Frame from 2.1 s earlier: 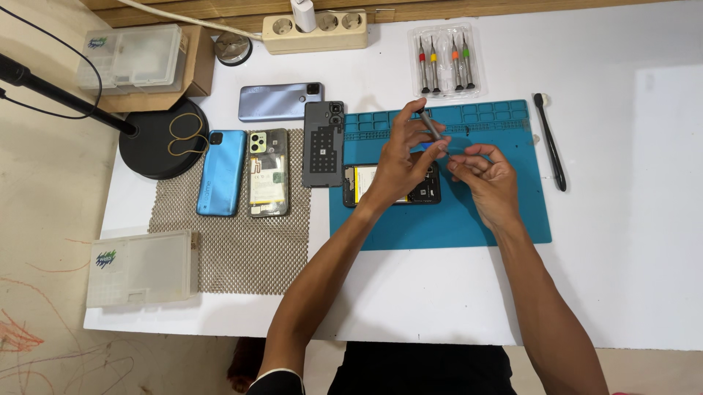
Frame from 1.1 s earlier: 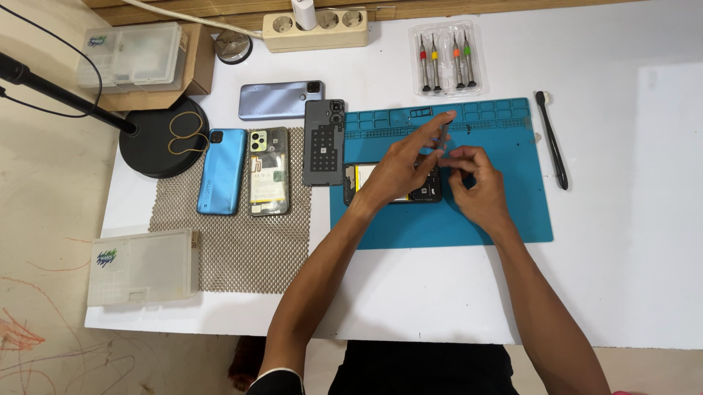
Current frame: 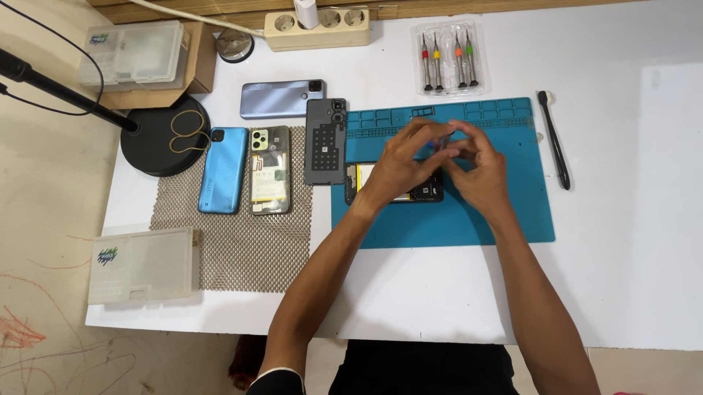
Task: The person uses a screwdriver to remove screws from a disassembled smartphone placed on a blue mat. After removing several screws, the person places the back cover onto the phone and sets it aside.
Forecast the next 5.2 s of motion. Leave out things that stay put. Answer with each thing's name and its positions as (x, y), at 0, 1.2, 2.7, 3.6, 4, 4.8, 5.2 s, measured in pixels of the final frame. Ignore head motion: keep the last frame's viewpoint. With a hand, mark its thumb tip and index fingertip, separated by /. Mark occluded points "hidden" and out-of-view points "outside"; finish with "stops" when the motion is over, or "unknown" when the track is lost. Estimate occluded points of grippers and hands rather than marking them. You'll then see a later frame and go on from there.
precision screwdriver with blue band: (444, 144) (444, 142) (386, 108) (382, 110) (394, 110) (422, 126) (435, 132)
left hand: (453, 156)/(452, 130) (453, 152)/(456, 122) (387, 109)/(366, 87) (381, 109)/(362, 97) (392, 110)/(374, 94) (421, 124)/(403, 101) (437, 134)/(426, 100)
right hand: (441, 159)/(452, 122) (437, 163)/(453, 122) (432, 211)/(447, 138) (432, 201)/(443, 145) (439, 171)/(449, 146) (449, 158)/(451, 151) (447, 163)/(449, 157)

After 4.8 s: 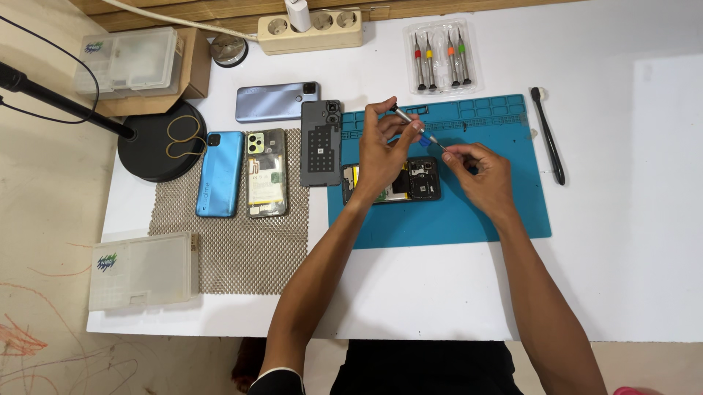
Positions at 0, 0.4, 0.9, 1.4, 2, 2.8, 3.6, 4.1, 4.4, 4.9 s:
precision screwdriver with blue band: (416, 126) (429, 132) (435, 134) (443, 146) (444, 148) (442, 152) (440, 151) (383, 110) (370, 110) (368, 110)
left hand: (415, 125)/(396, 102) (430, 134)/(419, 101) (440, 148)/(437, 103) (444, 163)/(455, 124) (443, 165)/(456, 131) (445, 165)/(452, 138) (446, 172)/(450, 138) (391, 114)/(367, 84) (375, 112)/(348, 92) (372, 113)/(347, 96)
right hand: (444, 157)/(445, 151) (442, 162)/(443, 157) (439, 169)/(439, 162) (456, 183)/(436, 173) (445, 170)/(447, 145) (437, 171)/(449, 124) (435, 171)/(449, 126) (421, 213)/(439, 137) (420, 212)/(436, 139) (420, 213)/(433, 146)

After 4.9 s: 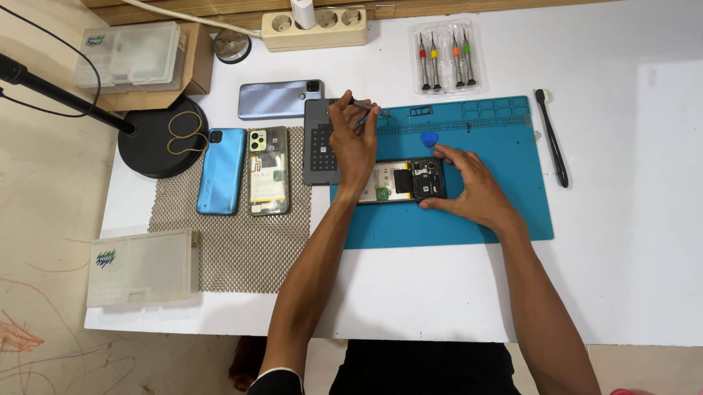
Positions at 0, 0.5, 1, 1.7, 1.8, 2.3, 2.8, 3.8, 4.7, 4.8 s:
precision screwdriver with blue band: (371, 109) (368, 107) (414, 123) (420, 127) (423, 127) (436, 131) (425, 151) (419, 176) stops
left hand: (375, 112)/(351, 94) (374, 110)/(345, 93) (414, 123)/(387, 101) (424, 128)/(397, 102) (426, 129)/(401, 102) (439, 145)/(429, 99) (428, 168)/(427, 124) (420, 190)/(426, 157) (428, 191)/(425, 163) (427, 187)/(426, 160)
right hand: (423, 213)/(436, 146) (422, 212)/(436, 147) (442, 159)/(449, 144) (448, 156)/(450, 148) (448, 156)/(450, 147) (448, 157)/(449, 151) (431, 181)/(436, 159) (430, 196)/(427, 158) (416, 196)/(416, 152) (415, 197)/(419, 150)

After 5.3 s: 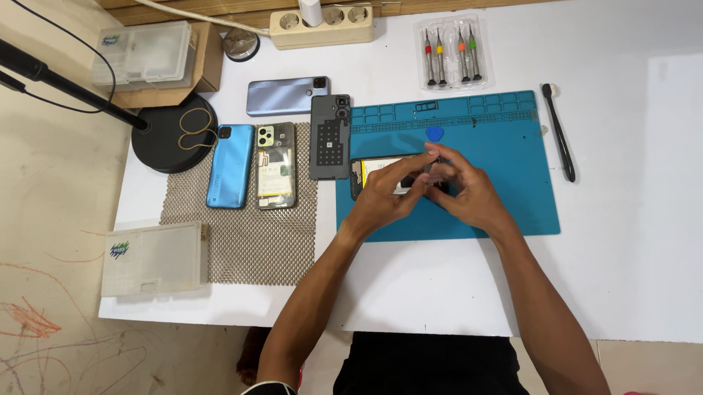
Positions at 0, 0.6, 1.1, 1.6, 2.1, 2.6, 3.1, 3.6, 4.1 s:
precision screwdriver with blue band: (427, 171) (434, 175) (424, 170) (378, 147) (365, 144) (366, 144) (366, 144) (364, 143) (411, 139)
left hand: (430, 182)/(434, 154) (434, 190)/(435, 159) (426, 183)/(428, 150) (382, 153)/(356, 121) (369, 148)/(341, 120) (372, 148)/(345, 121) (372, 149)/(345, 121) (370, 148)/(341, 121) (417, 146)/(391, 113)
right hand: (424, 193)/(427, 145) (427, 198)/(432, 145) (430, 211)/(440, 147) (427, 205)/(437, 140) (430, 129)/(435, 123) (410, 116)/(418, 113) (419, 107)/(425, 108) (439, 135)/(445, 129) (443, 180)/(451, 158)

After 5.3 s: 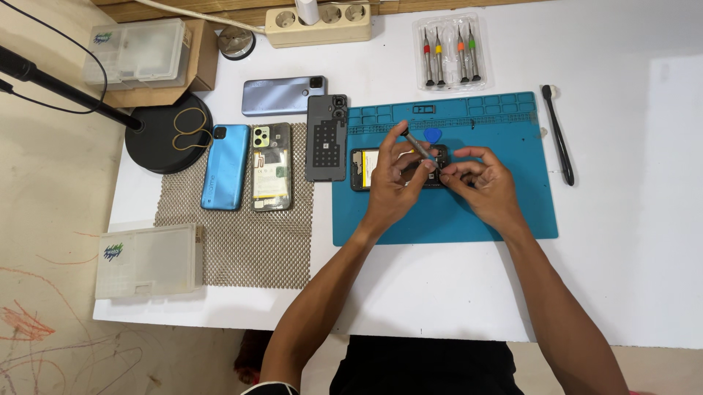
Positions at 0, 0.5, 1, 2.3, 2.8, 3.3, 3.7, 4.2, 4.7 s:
precision screwdriver with blue band: (422, 150) (428, 158) (429, 161) (435, 168) (438, 167) (438, 164) (436, 165) (387, 138) (369, 134)
left hand: (428, 164)/(404, 123) (432, 172)/(426, 131) (430, 178)/(432, 137) (433, 174)/(443, 146) (443, 179)/(446, 149) (441, 178)/(444, 146) (440, 179)/(443, 147) (392, 143)/(370, 114) (374, 138)/(348, 114)
right hand: (445, 179)/(453, 155) (438, 191)/(445, 161) (443, 190)/(444, 162) (434, 188)/(441, 139) (432, 180)/(446, 136) (434, 184)/(441, 136) (429, 197)/(449, 136) (425, 199)/(448, 135) (424, 125)/(426, 122)

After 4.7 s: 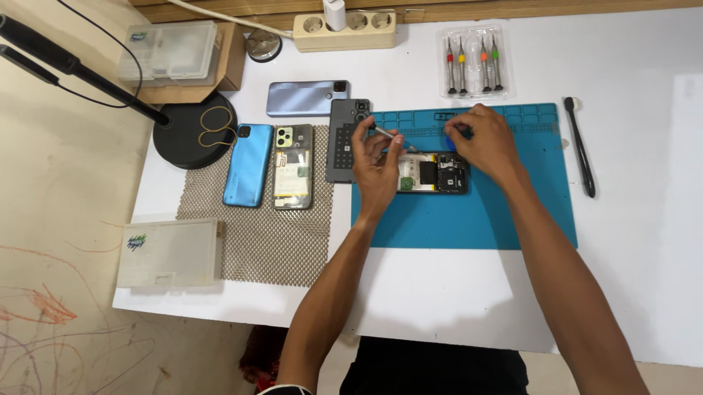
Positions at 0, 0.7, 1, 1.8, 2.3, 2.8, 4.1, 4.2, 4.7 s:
precision screwdriver with blue band: (392, 137) (394, 136) (395, 136) (396, 136) (404, 142) (442, 164) (472, 168) (472, 169) (479, 166)
left hand: (397, 141)/(373, 117) (401, 142)/(378, 116) (401, 141)/(377, 115) (402, 141)/(378, 116) (410, 146)/(387, 119) (444, 165)/(423, 135) (471, 181)/(482, 146) (471, 181)/(484, 146) (482, 176)/(495, 146)
right hand: (446, 132)/(448, 129) (439, 128)/(443, 128) (442, 124)/(446, 125) (437, 128)/(443, 126) (465, 163)/(474, 159) (468, 195)/(473, 173) (482, 191)/(481, 170) (483, 191)/(482, 170) (476, 181)/(484, 152)

